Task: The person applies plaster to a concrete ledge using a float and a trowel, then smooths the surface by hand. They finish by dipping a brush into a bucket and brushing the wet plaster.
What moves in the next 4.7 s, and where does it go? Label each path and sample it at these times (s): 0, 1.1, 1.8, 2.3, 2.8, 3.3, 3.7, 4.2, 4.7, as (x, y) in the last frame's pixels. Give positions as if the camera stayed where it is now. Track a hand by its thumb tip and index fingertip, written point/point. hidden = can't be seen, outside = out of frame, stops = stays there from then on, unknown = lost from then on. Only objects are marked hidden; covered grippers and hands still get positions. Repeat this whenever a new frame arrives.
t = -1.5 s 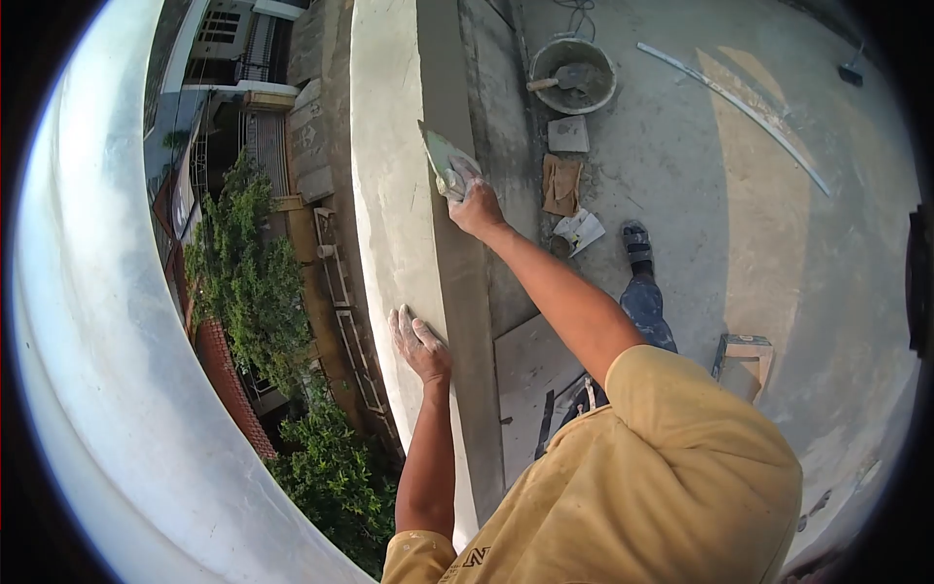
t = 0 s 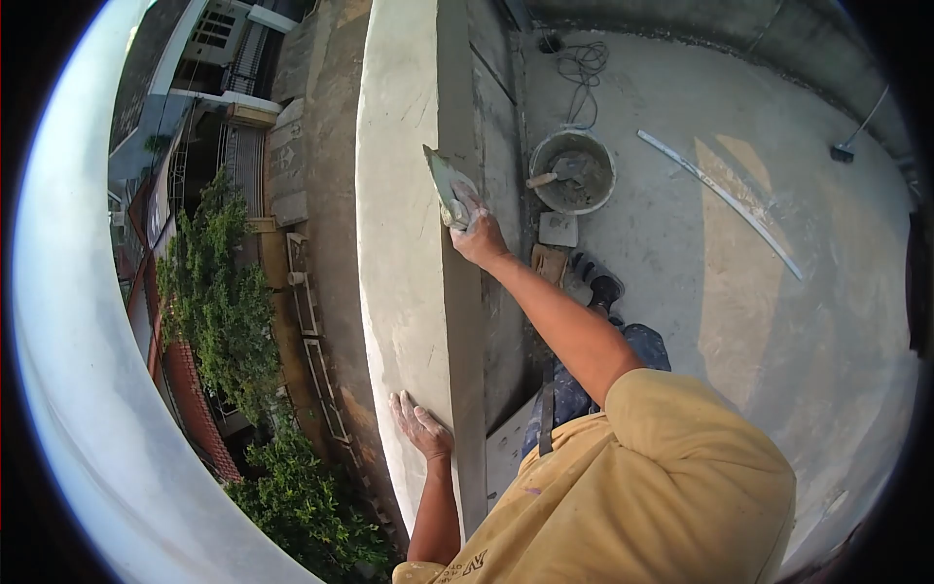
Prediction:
green pointed plastering float: (448, 185) (453, 52) outside outside (535, 33) (622, 159) (587, 180) (587, 180) hidden
left hand: (418, 409)/(405, 394) (449, 443)/(435, 457) (533, 296)/(521, 316) (555, 267)/(544, 288) (587, 241)/(585, 259) (629, 266)/(636, 270) (705, 361)/(710, 357) (752, 296)/(751, 283) (859, 470)/(839, 466)
right hand: (453, 215)/(457, 186) (451, 40)/(453, 21) outside outside (515, 5)/(524, 9) (607, 125)/(614, 123) (633, 159)/(627, 154) (632, 167)/(630, 164) (691, 363)/(686, 358)

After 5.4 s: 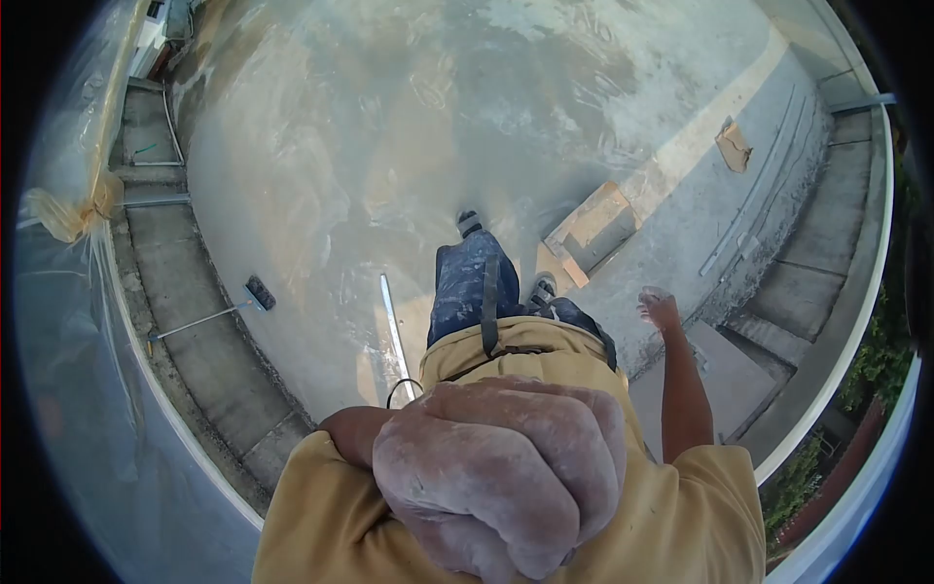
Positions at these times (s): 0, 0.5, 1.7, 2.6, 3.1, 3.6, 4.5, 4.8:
left hand: outside/(544, 551) outside outside outside outside outside outside outside
right hand: (642, 296)/(643, 291) (586, 214)/(586, 215) outside outside outside outside outside outside

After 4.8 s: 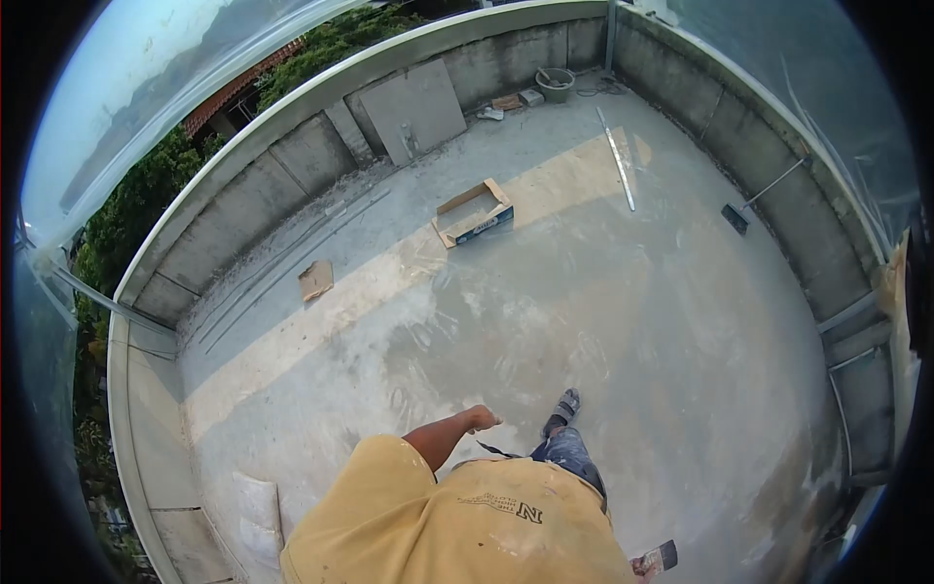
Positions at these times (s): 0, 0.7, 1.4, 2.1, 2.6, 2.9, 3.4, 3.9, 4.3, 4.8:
wide black-bristled brush: (658, 559) (702, 194) (655, 99) (596, 4) outside outside outside outside outside outside
left hand: (501, 421)/(493, 421) (493, 260)/(491, 270) (522, 115)/(522, 120) (522, 50)/(522, 54) (518, 47)/(518, 52) (545, 39)/(544, 45) (547, 37)/(546, 40) (534, 58)/(535, 62) (529, 57)/(530, 61) (522, 72)/(520, 76)
right hand: (666, 548)/(671, 543) (708, 195)/(706, 196) (658, 98)/(658, 101) (598, 3)/(599, 5) outside outside outside outside outside outside

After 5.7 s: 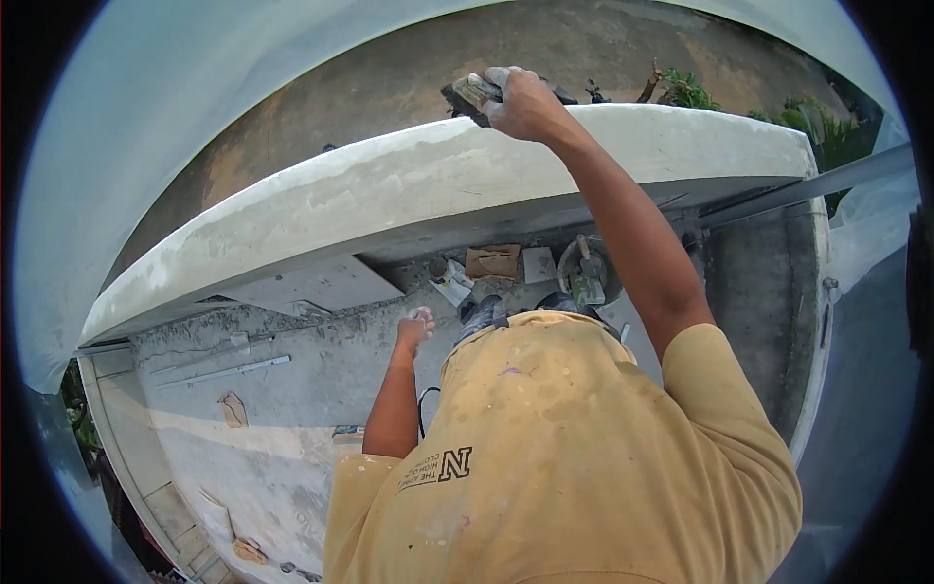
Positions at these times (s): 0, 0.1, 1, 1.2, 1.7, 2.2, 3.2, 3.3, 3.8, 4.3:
wide black-bristled brush: (471, 96) (439, 99) (674, 118) (774, 131) (775, 154) (541, 191) (425, 192) (356, 210) (475, 178) (432, 192)
left hand: (425, 316)/(429, 312) (429, 314)/(431, 313) (467, 305)/(467, 301) (507, 325)/(504, 322) (559, 354)/(558, 352) (458, 331)/(459, 331) (412, 385)/(414, 380) (395, 375)/(397, 369) (444, 402)/(447, 401) (298, 259)/(292, 254)
right hand: (485, 107)/(482, 86) (457, 106)/(453, 86) (683, 127)/(681, 116) (779, 140)/(782, 130) (781, 154)/(778, 151) (547, 192)/(548, 169) (431, 188)/(413, 177) (357, 209)/(342, 198) (483, 178)/(470, 159) (446, 201)/(436, 186)

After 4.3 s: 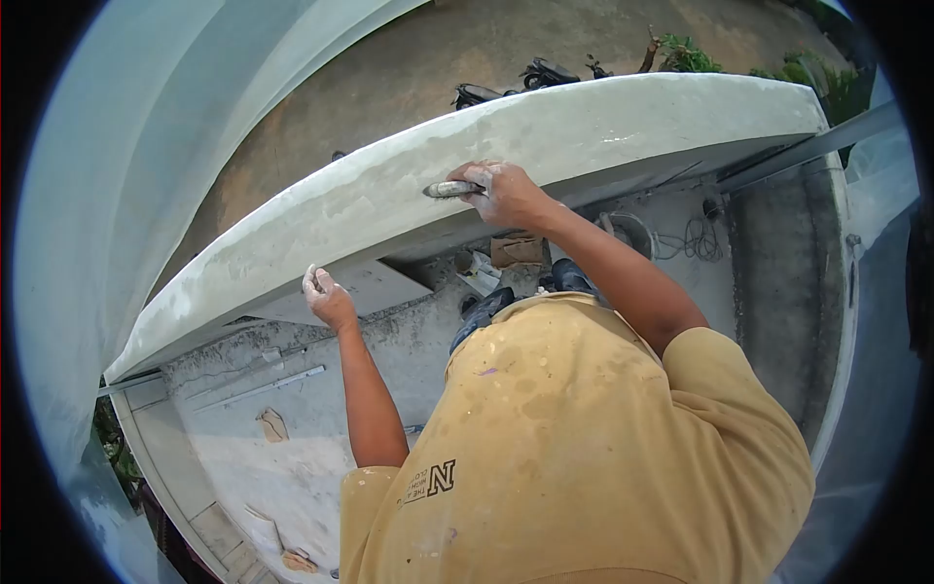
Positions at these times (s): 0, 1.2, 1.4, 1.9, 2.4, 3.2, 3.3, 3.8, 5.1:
wide black-bristled brush: (451, 188) (594, 132) (648, 118) (664, 104) (484, 133) (453, 168) (503, 176) (642, 260) (707, 190)
left hand: (321, 272)/(315, 267) (345, 216)/(318, 215) (386, 188)/(356, 183) (411, 170)/(388, 161) (403, 172)/(388, 163) (339, 197)/(329, 183) (339, 200)/(327, 186) (324, 202)/(309, 195) (346, 197)/(319, 193)
right hand: (466, 196)/(454, 181) (613, 140)/(601, 125) (660, 128)/(653, 116) (676, 107)/(669, 93) (492, 148)/(489, 142) (474, 177)/(472, 169) (509, 192)/(511, 176) (641, 264)/(645, 265) (712, 203)/(717, 192)

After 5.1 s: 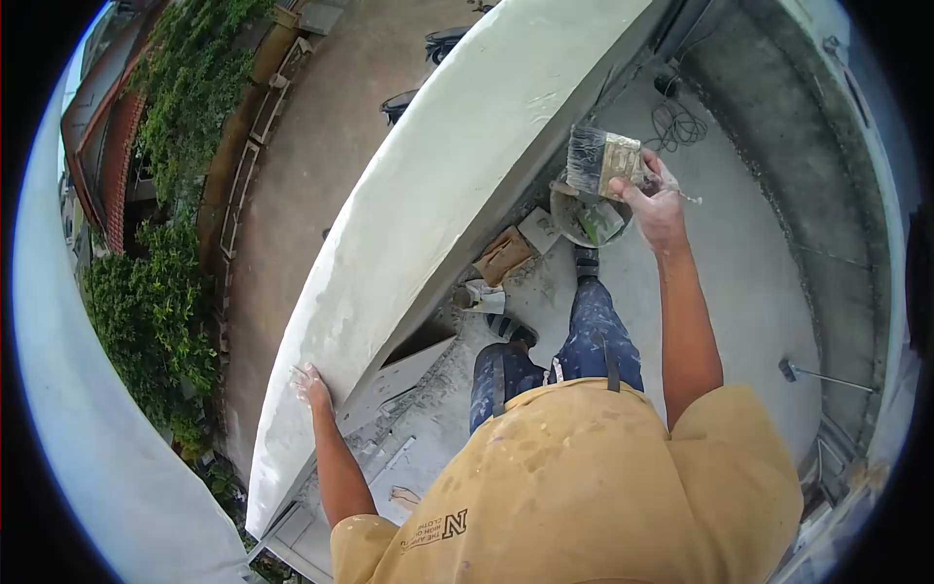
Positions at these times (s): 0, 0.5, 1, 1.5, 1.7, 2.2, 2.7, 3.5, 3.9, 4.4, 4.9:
wide black-bristled brush: (604, 162) (495, 89) (378, 237) (412, 195) (413, 193) (348, 253) (421, 126) (402, 235) (298, 408) (439, 192) (415, 229)
right hand: (619, 180)/(622, 151) (523, 88)/(501, 77) (395, 222)/(378, 228) (431, 190)/(414, 188) (433, 186)/(415, 181) (366, 258)/(356, 244) (416, 132)/(421, 105) (393, 238)/(398, 209) (314, 416)/(308, 406) (443, 190)/(447, 157) (423, 232)/(422, 211)

